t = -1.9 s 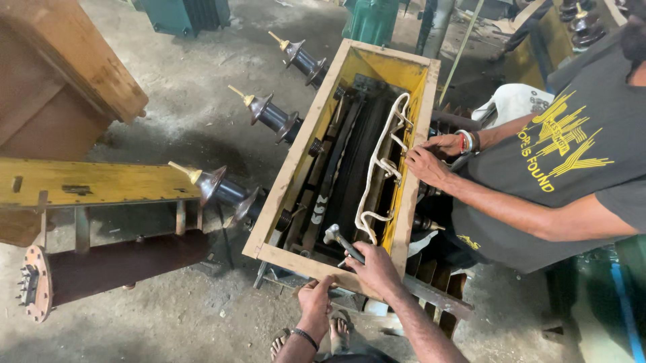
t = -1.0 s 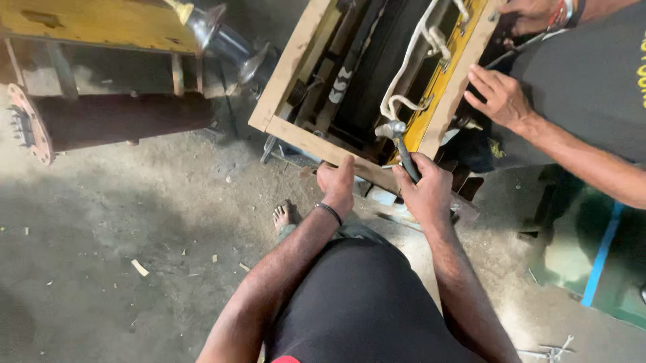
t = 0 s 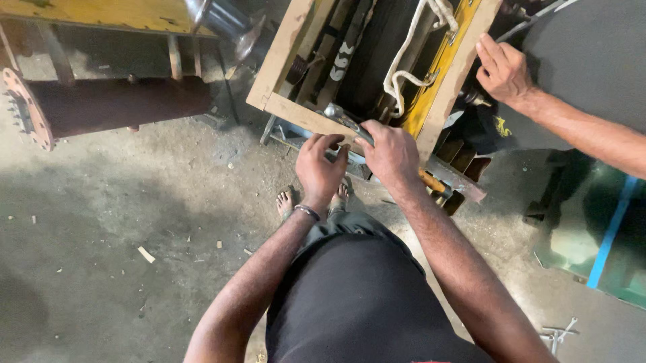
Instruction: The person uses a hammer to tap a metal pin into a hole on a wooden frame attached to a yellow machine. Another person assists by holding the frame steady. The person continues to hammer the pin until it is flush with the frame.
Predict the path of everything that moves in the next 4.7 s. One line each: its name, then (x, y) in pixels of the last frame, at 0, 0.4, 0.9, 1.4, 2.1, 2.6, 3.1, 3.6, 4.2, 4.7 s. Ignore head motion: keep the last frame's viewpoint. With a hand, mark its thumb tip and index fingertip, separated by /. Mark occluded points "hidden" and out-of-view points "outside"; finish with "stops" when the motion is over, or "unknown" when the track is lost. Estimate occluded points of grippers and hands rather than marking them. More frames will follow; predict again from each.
ball-peen hammer: (365, 136) (366, 135) (402, 150) (413, 157) (388, 156) (440, 152) (394, 158) (524, 175) (399, 144) (469, 176)
metal pin (bolt): (346, 144) (350, 137) (356, 140) stops
left hand: (344, 147)/(340, 139) (350, 144)/(353, 134) (353, 144)/(353, 135) (354, 147)/(356, 137) (354, 145)/(356, 135) (350, 146)/(354, 136) (353, 150)/(358, 138) (355, 147)/(357, 137) stops
right hand: (357, 142)/(364, 129) (358, 144)/(367, 131) (399, 163)/(406, 153) (410, 163)/(415, 156) (393, 163)/(396, 140) (414, 157)/(417, 141) (401, 165)/(404, 152) (461, 157)/(470, 135) (371, 154)/(385, 137) (439, 175)/(452, 166)

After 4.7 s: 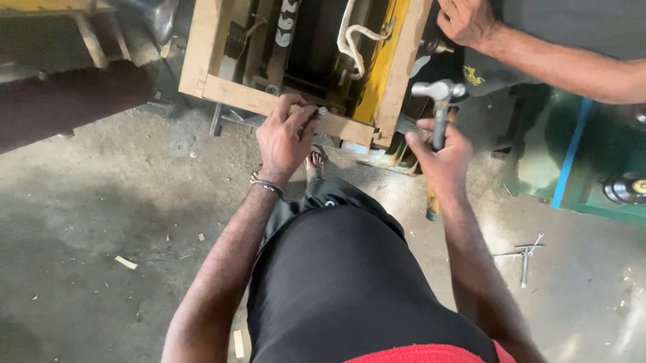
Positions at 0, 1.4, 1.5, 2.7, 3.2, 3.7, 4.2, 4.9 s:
ball-peen hammer: (439, 133) (402, 137) (395, 137) (403, 135) (389, 133) (395, 129) (391, 127) (355, 114)
metal pin (bolt): (320, 113) (318, 111) (319, 112) (353, 163) (341, 156) (314, 111) (316, 116) (321, 117)
left hand: (313, 124)/(312, 109) (312, 119)/(311, 107) (312, 119)/(312, 106) (336, 164)/(347, 154) (334, 159)/(341, 146) (319, 118)/(311, 104) (315, 120)/(312, 110) (317, 123)/(319, 113)
right hand: (409, 137)/(421, 125) (379, 145)/(397, 129) (377, 144)/(391, 132) (375, 138)/(392, 134) (367, 134)/(384, 132) (370, 135)/(393, 134) (374, 131)/(386, 121) (357, 131)/(356, 100)

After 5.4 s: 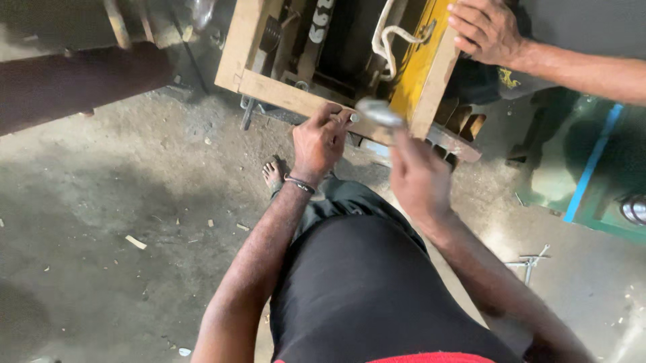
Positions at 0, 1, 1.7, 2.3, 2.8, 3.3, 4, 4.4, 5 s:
ball-peen hammer: (396, 138) (393, 136) (373, 112) (421, 147) (456, 203) (452, 199) (394, 190) (415, 192) (428, 246)
metal pin (bolt): (352, 119) (352, 119) (354, 117) (398, 165) (433, 204) (434, 198) (371, 183) (397, 190) (415, 239)
left hand: (347, 124)/(352, 114) (345, 124)/(352, 112) (339, 128)/(346, 112) (340, 115)/(340, 125) (339, 122)/(335, 135) (325, 107)/(318, 122) (316, 136)/(314, 131) (303, 126)/(310, 134) (308, 123)/(310, 136)
right hand: (407, 148)/(412, 134) (396, 145)/(407, 117) (343, 126)/(362, 114) (406, 152)/(417, 146) (441, 202)/(449, 197) (435, 198)/(446, 187) (378, 186)/(387, 168) (402, 197)/(413, 180) (414, 242)/(426, 238)

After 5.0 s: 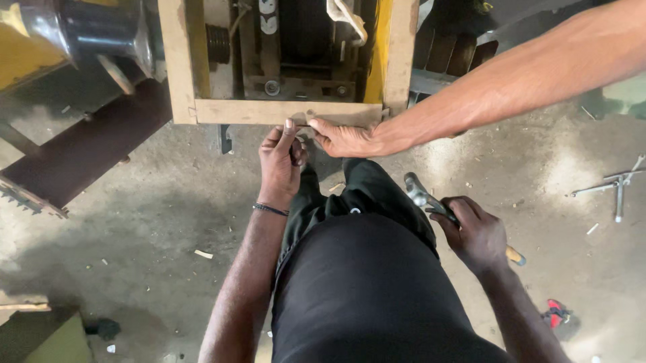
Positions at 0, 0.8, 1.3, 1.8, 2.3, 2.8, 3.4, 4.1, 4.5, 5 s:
ball-peen hammer: (449, 216) (471, 237) (487, 228) (530, 238) (543, 235) (524, 236) (453, 174) (340, 106) (331, 110) (335, 109)
metal pin (bolt): (434, 211) (453, 229) (463, 222) (487, 228) (500, 222) (484, 225) (420, 173) (319, 113) stops
left hand: (288, 122)/(294, 134) (298, 113)/(302, 126) (294, 111)/(300, 126) (307, 112)/(308, 121) (313, 107)/(312, 119) (309, 109)/(309, 117) (306, 106)/(304, 117) (322, 118)/(318, 124) (324, 118)/(319, 127) (320, 119)/(314, 108)
right hand: (433, 214)/(445, 207) (453, 234)/(466, 228) (465, 225)/(485, 222) (495, 230)/(525, 231) (508, 225)/(534, 225) (491, 228)/(516, 224) (427, 179)/(443, 170) (321, 116)/(331, 99) (315, 120)/(329, 104) (320, 118)/(326, 104)

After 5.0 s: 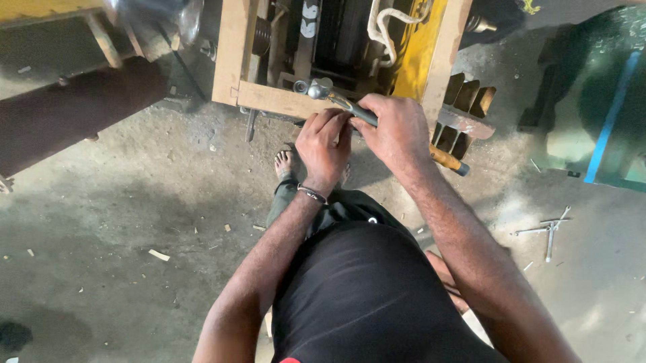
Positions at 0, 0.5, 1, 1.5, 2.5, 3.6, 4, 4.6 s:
ball-peen hammer: (367, 117) (414, 120) (390, 162) (431, 158) (395, 166) (438, 164) (433, 210) (435, 223)
right hand: (351, 123)/(360, 111) (399, 133)/(407, 118) (397, 173)/(402, 172) (418, 177)/(422, 176) (391, 175)/(397, 174) (430, 179)/(434, 182) (431, 221)/(433, 224) (431, 236)/(437, 237)

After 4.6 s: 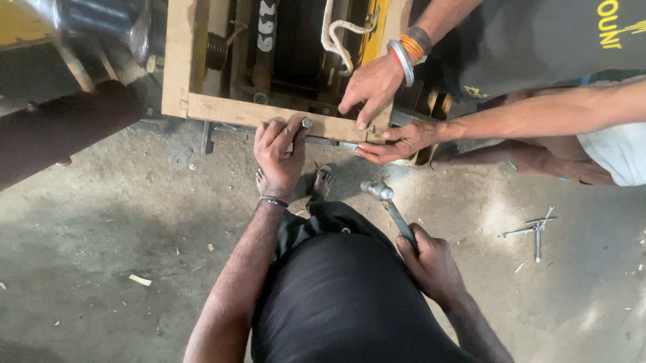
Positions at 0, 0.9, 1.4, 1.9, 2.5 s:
ball-peen hammer: (403, 226) (377, 178) (354, 161) (365, 174) (352, 169)
right hand: (399, 239)/(406, 240) (371, 188)/(372, 188) (353, 173)/(361, 176) (356, 181)/(362, 179) (351, 184)/(361, 178)

